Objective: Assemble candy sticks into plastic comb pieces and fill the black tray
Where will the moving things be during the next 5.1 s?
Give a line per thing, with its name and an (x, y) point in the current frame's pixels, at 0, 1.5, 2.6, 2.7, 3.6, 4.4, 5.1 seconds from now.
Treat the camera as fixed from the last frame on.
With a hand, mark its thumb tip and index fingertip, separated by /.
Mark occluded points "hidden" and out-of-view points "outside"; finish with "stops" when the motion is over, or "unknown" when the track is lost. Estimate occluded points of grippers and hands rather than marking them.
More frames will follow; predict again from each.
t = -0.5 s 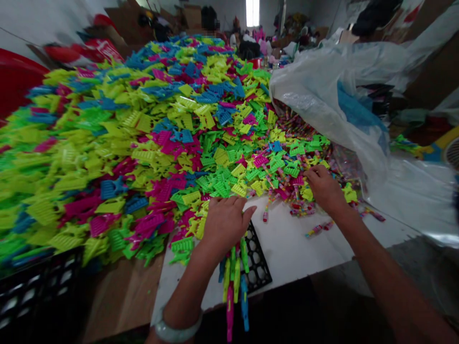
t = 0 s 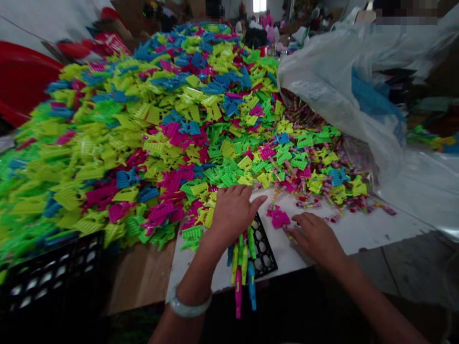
pink plastic comb piece: (278, 217) (260, 259) (254, 257) stops
green plastic comb piece: (299, 162) (299, 162) (288, 170) (284, 183) (268, 258) (262, 273) (252, 280)
left hand: (265, 198)/(255, 190) (258, 200)/(255, 191) (257, 200)/(252, 188) (262, 207)/(251, 187) (261, 212)/(255, 190) (265, 222)/(254, 196) (267, 230)/(257, 201)
right hand: (288, 228)/(291, 221) (259, 260)/(252, 255) (293, 183)/(296, 188) (294, 200)/(295, 202) (265, 268)/(259, 265) (264, 270)/(255, 268) (277, 180)/(276, 179)

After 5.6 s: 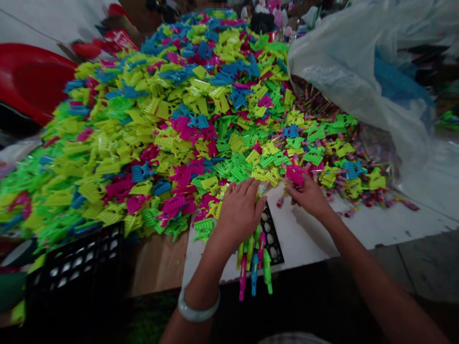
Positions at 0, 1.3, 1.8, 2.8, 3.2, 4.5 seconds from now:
pink plastic comb piece: (295, 175) (265, 228) stops
green plastic comb piece: (295, 145) (288, 170) (282, 184) hidden hidden hidden
right hand: (285, 186)/(290, 183) (295, 185)/(298, 184) (271, 201)/(274, 198) (285, 181)/(290, 184) (277, 189)/(276, 193) (279, 192)/(280, 195)

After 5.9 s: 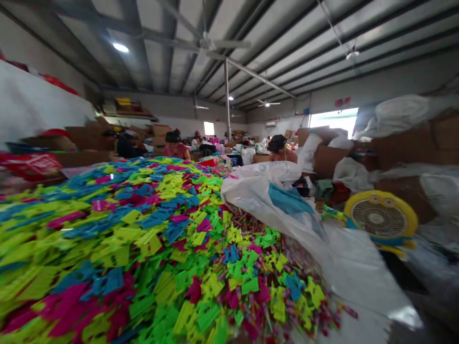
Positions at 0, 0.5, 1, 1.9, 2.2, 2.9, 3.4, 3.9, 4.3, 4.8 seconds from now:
green plastic comb piece: hidden hidden hidden (251, 304) (251, 304) (251, 304) (251, 304) outside outside outside

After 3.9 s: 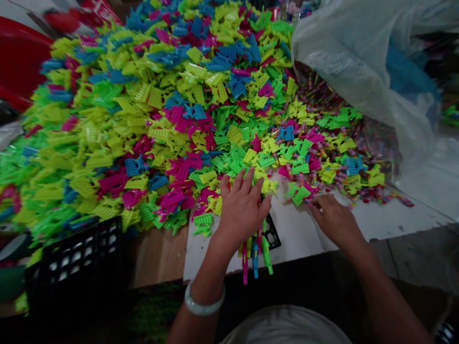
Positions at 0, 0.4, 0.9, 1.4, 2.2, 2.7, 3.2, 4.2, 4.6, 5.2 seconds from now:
green plastic comb piece: (298, 193) (299, 206) (270, 230) (271, 240) stops
pink plastic comb piece: hidden (308, 190) (308, 190) (297, 201) (287, 232) (281, 244) (276, 247) (278, 260) stops
yellow plastic comb piece: hidden hidden hidden hidden hidden hidden hidden (277, 185) (297, 198) hidden
left hand: (271, 196)/(266, 181) (271, 196)/(268, 182) (270, 196)/(268, 183) (279, 203)/(265, 180) (276, 205)/(270, 186) (283, 211)/(272, 186) (282, 208)/(272, 186) (267, 189)/(259, 176) (266, 193)/(267, 178) (270, 192)/(264, 178)
right hand: (311, 206)/(311, 206) (278, 223)/(279, 221) (272, 236)/(265, 230) (291, 216)/(294, 212) (276, 240)/(276, 238) (273, 243)/(271, 239) (275, 247)/(272, 242) (286, 202)/(287, 202) (275, 204)/(276, 202) unknown

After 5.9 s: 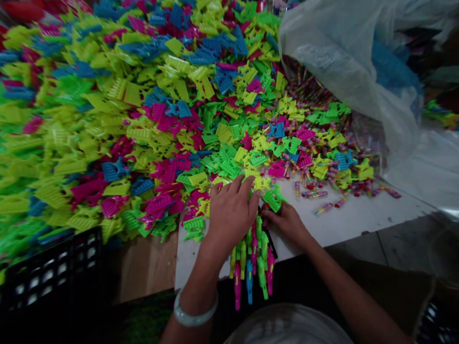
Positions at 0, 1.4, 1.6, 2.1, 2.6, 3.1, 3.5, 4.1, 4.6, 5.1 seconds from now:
green plastic comb piece: (273, 198) (263, 222) (263, 222) hidden hidden hidden hidden hidden hidden hidden
pink plastic comb piece: (277, 169) (272, 207) (282, 211) (273, 228) (274, 225) (274, 225) (274, 225) (274, 225) hidden hidden
blue plastic comb piece: (344, 160) (344, 160) (344, 160) (344, 160) (344, 160) (344, 155) (298, 187) (300, 205) (276, 235) (280, 242)
left hand: (260, 192)/(256, 178) (269, 197)/(256, 177) (268, 197)/(256, 177) (268, 197)/(256, 177) (282, 209)/(262, 179) (277, 202)/(259, 174) (277, 202)/(260, 174) (275, 202)/(261, 174) (278, 206)/(263, 176) (289, 217)/(272, 183)
right hand: (266, 208)/(267, 211) (272, 228)/(268, 220) (274, 226)/(272, 224) (268, 234)/(263, 229) (303, 174)/(307, 172) (328, 170)/(327, 161) (304, 210)/(293, 205) (287, 218)/(289, 219) (276, 239)/(268, 233) (306, 177)/(313, 171)

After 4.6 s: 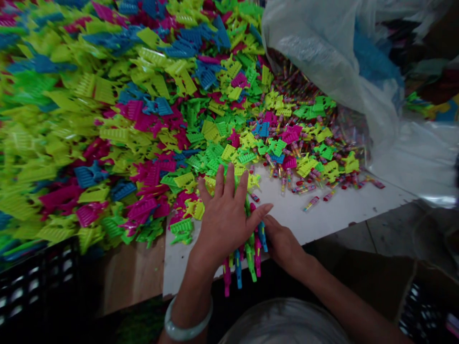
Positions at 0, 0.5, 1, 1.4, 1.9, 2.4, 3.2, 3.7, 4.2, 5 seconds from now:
yellow plastic comb piece: (307, 165) (309, 164) (318, 169) (283, 224) (289, 244) (266, 238) hidden hidden hidden hidden
small clear plastic bag: hidden hidden hidden hidden hidden hidden (355, 119) (326, 84) (270, 111) (208, 128)
left hand: (265, 205)/(249, 175) (275, 215)/(258, 182) (269, 209)/(260, 184) (268, 209)/(260, 185) (287, 211)/(271, 186) (254, 205)/(258, 189) (246, 205)/(250, 184) (266, 106)/(265, 106) (249, 121)/(257, 150) (131, 95)/(150, 134)
right hand: (266, 237)/(258, 232) (295, 174)/(302, 168) (305, 188)/(311, 185) (269, 238)/(271, 243) (283, 248)/(281, 236) (387, 199)/(377, 194) (370, 116)/(359, 122) (294, 102)/(298, 113) (243, 154)/(252, 163) (264, 131)/(274, 113)

